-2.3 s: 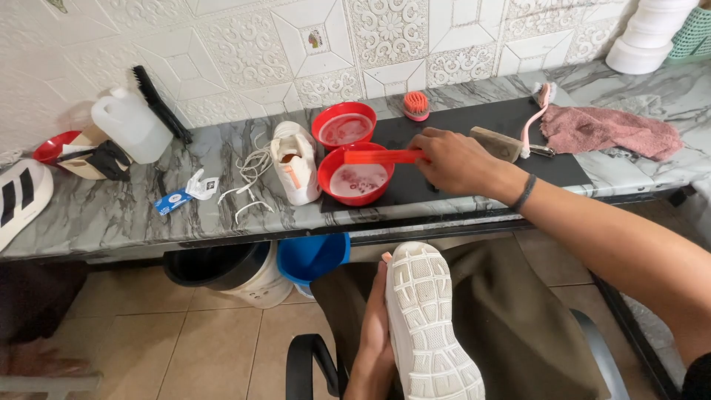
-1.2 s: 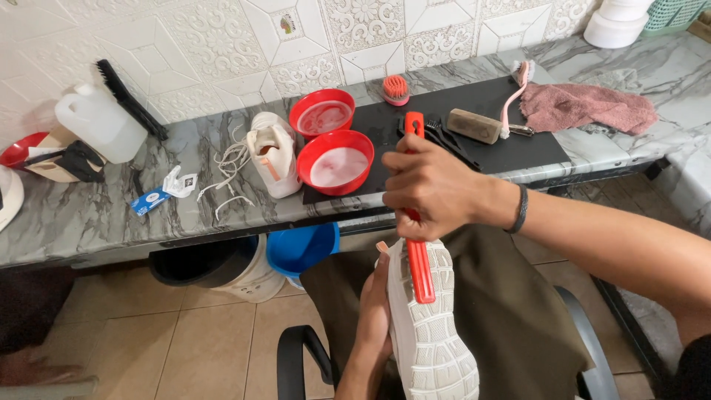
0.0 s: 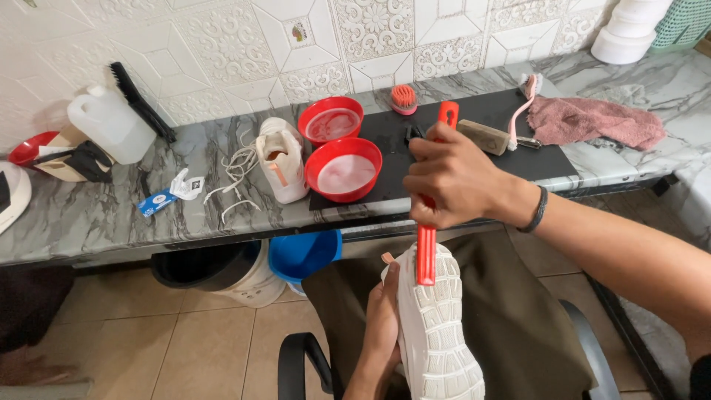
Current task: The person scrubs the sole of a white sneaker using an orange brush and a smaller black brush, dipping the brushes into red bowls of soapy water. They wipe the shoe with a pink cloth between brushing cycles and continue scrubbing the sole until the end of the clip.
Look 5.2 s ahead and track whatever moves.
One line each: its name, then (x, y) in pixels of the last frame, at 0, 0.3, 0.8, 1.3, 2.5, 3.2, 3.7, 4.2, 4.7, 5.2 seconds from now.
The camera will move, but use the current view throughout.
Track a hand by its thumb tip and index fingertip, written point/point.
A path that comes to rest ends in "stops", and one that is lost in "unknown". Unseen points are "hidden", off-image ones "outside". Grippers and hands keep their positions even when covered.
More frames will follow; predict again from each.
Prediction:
long orange brush: (433, 193) (428, 206) (432, 220) (440, 240) (445, 206) (430, 214) (430, 265) (446, 189) (440, 270) (465, 215)
left hand: (395, 265)/(421, 284) (395, 264)/(418, 285) (398, 267)/(427, 282) (397, 263)/(423, 279) (398, 261)/(439, 273) (392, 263)/(423, 271) (393, 263)/(420, 270) (394, 267)/(430, 275) (395, 266)/(428, 269) (394, 263)/(440, 263)
right hand: (416, 193)/(438, 193) (410, 211)/(427, 207) (412, 224)/(433, 222) (419, 243)/(438, 240) (424, 204)/(448, 207) (405, 219)/(427, 216) (401, 267)/(425, 266) (421, 188)/(450, 190) (411, 282)/(436, 276) (442, 217)/(459, 220)

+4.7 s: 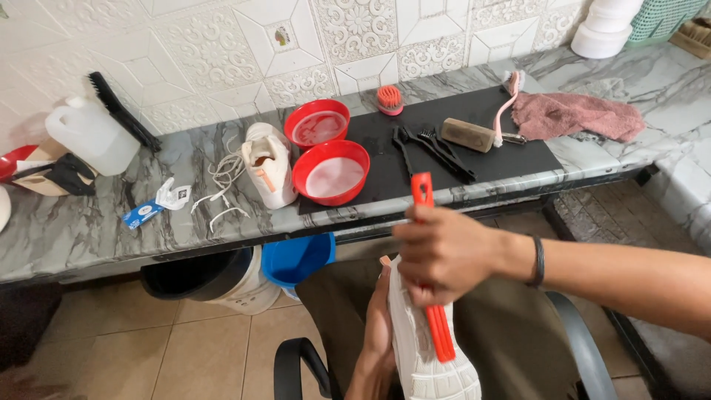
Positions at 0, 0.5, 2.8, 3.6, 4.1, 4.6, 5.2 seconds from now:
white sneaker with treaded sole: (429, 337) (430, 334) hidden (395, 277) (379, 297) (388, 291) (412, 311)
long orange brush: (430, 267) (454, 211) (365, 112) (352, 153) (373, 152) (367, 161) (503, 258)
right hand: (401, 280)/(426, 273) (431, 213)/(448, 216) (373, 119)/(364, 107) (370, 158)/(358, 158) (396, 169)/(372, 159) (380, 173)/(364, 166) (512, 261)/(483, 255)

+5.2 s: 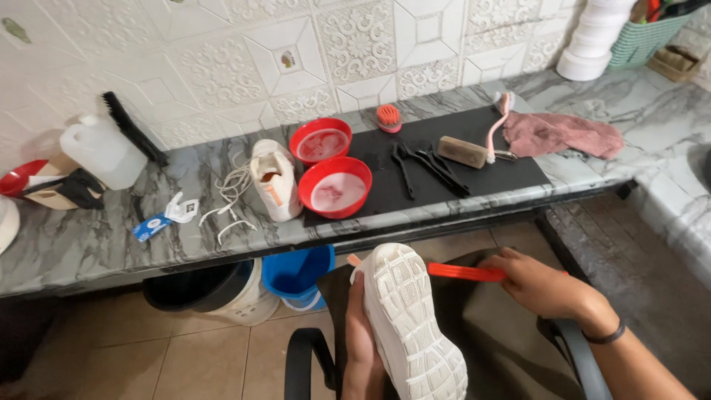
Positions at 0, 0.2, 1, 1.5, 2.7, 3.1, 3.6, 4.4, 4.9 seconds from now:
white sneaker with treaded sole: (411, 326) (426, 333) (440, 340) (436, 343) (431, 339) (433, 341) (441, 344) (445, 349) (444, 348)
long orange brush: (497, 274) (535, 310) (513, 279) (507, 270) (478, 282) (488, 277) (484, 240) (480, 262) (484, 217)
left hand: (357, 274)/(399, 263) (377, 281)/(415, 277) (402, 286)/(426, 292) (399, 286)/(411, 284) (402, 287)/(415, 279) (391, 288)/(415, 284) (401, 281)/(437, 281) (410, 282)/(446, 284) (410, 285)/(441, 290)
right hand: (505, 278)/(478, 271) (527, 313)/(520, 306) (509, 264)/(532, 278) (501, 258)/(518, 278) (476, 266)/(482, 287) (483, 257)/(489, 277) (459, 241)/(485, 244) (452, 267)/(479, 265) (460, 218)/(483, 223)

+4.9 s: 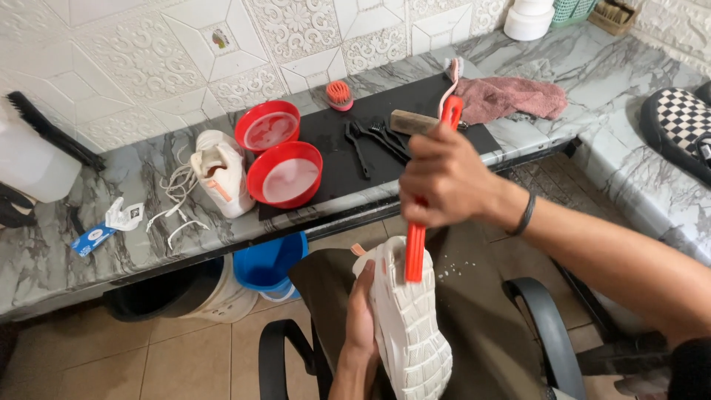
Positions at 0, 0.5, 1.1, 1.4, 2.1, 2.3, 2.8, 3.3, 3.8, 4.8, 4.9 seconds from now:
white sneaker with treaded sole: (407, 322) (406, 320) (408, 320) (396, 315) (391, 315) (382, 311) (387, 309) (384, 295) (357, 294) (348, 267) (352, 265)
long orange brush: (428, 190) (420, 197) (432, 190) (453, 197) (456, 205) (425, 258) (456, 198) (450, 221) (400, 175) (364, 155) (364, 155)
pink cloth: (511, 98) (511, 98) (511, 98) (511, 98) (511, 98) (511, 98) (511, 98) (511, 98) (511, 98) (558, 39) (573, 46)
left hand: (368, 265)/(400, 266) (368, 261)/(399, 257) (371, 271)/(399, 264) (357, 275)/(368, 263) (368, 279)/(376, 263) (364, 278)/(377, 262) (367, 276)/(374, 263) (355, 273)/(355, 264) (330, 265)/(333, 260) (322, 244)/(317, 255) (324, 240)/(325, 233)
right hand: (404, 194)/(428, 196) (393, 201)/(417, 202) (410, 173)/(439, 188) (442, 180)/(462, 199) (446, 182)/(465, 210) (413, 223)/(438, 251) (449, 178)/(466, 205) (446, 200)/(467, 222) (409, 178)/(403, 175) (609, 12)/(598, 27) (631, 23)/(598, 43)

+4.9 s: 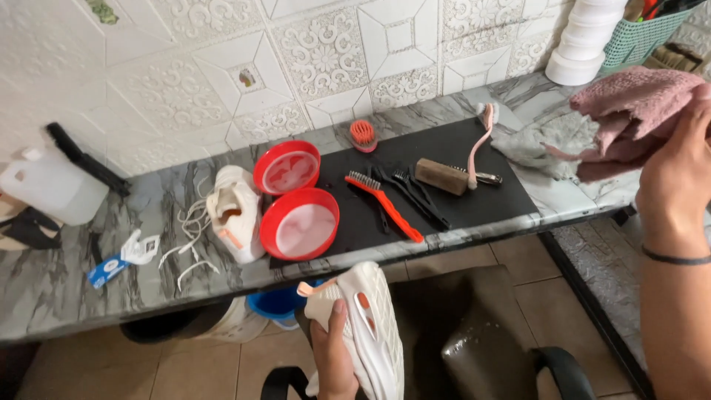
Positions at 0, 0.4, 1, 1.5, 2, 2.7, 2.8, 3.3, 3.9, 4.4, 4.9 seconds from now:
white sneaker with treaded sole: (364, 331) (372, 381) (363, 350) (359, 360) (358, 375) (359, 371) (355, 368) (377, 365) (357, 356) (343, 352) (340, 354)
pink cloth: (633, 117) outside (390, 369) (443, 356) (369, 310) (409, 339) (410, 376) (579, 144) (534, 159) stops
small black brush: (422, 200) (422, 200) (422, 200) (422, 200) (422, 200) (422, 200) (422, 200) (422, 200) (421, 198) (369, 161) (325, 173)
left hand: (337, 302)/(339, 289) (364, 342)/(352, 310) (361, 339)/(350, 309) (319, 343)/(311, 319) (314, 343)/(323, 308) (321, 342)/(366, 304) (305, 338)/(345, 295) (307, 321)/(333, 315) (297, 332)/(325, 311) (293, 328)/(322, 312) (283, 333)/(312, 307)
right hand: (708, 98)/(662, 111) (408, 390)/(381, 331) outside/(386, 289) (463, 372)/(448, 343) (419, 376)/(396, 345) outside/(389, 389) outside (604, 152)/(604, 120) (426, 197)/(431, 195) (375, 157)/(362, 151) (330, 173)/(323, 165)

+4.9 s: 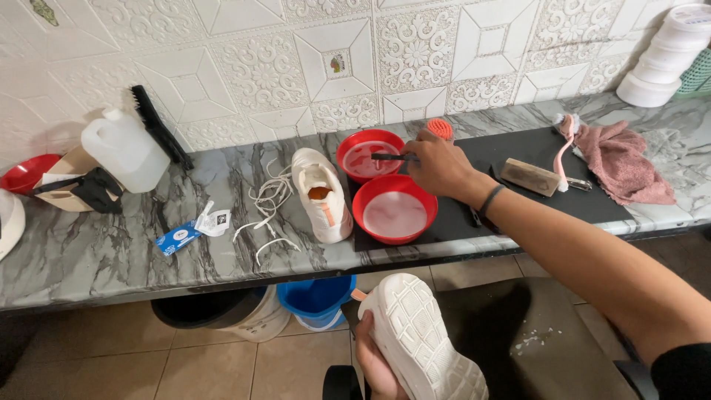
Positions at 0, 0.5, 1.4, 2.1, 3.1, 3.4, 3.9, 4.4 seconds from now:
white sneaker with treaded sole: (420, 340) (439, 361) (499, 399) (479, 390) (490, 397) stops
small black brush: (414, 158) (478, 243) (628, 369) (657, 312) (588, 295) (579, 320) (566, 351) (597, 299)
left hand: (362, 313)/(386, 292) (384, 325)/(399, 298) (462, 343)/(474, 322) (433, 330)/(459, 319) (448, 324)/(477, 316) stops
right hand: (414, 160)/(403, 152) (480, 247)/(463, 239) (565, 367)/(566, 361) (586, 306)/(596, 308) (525, 344)/(539, 325) (519, 354)/(547, 344) (526, 383)/(549, 384) (521, 336)/(553, 327)

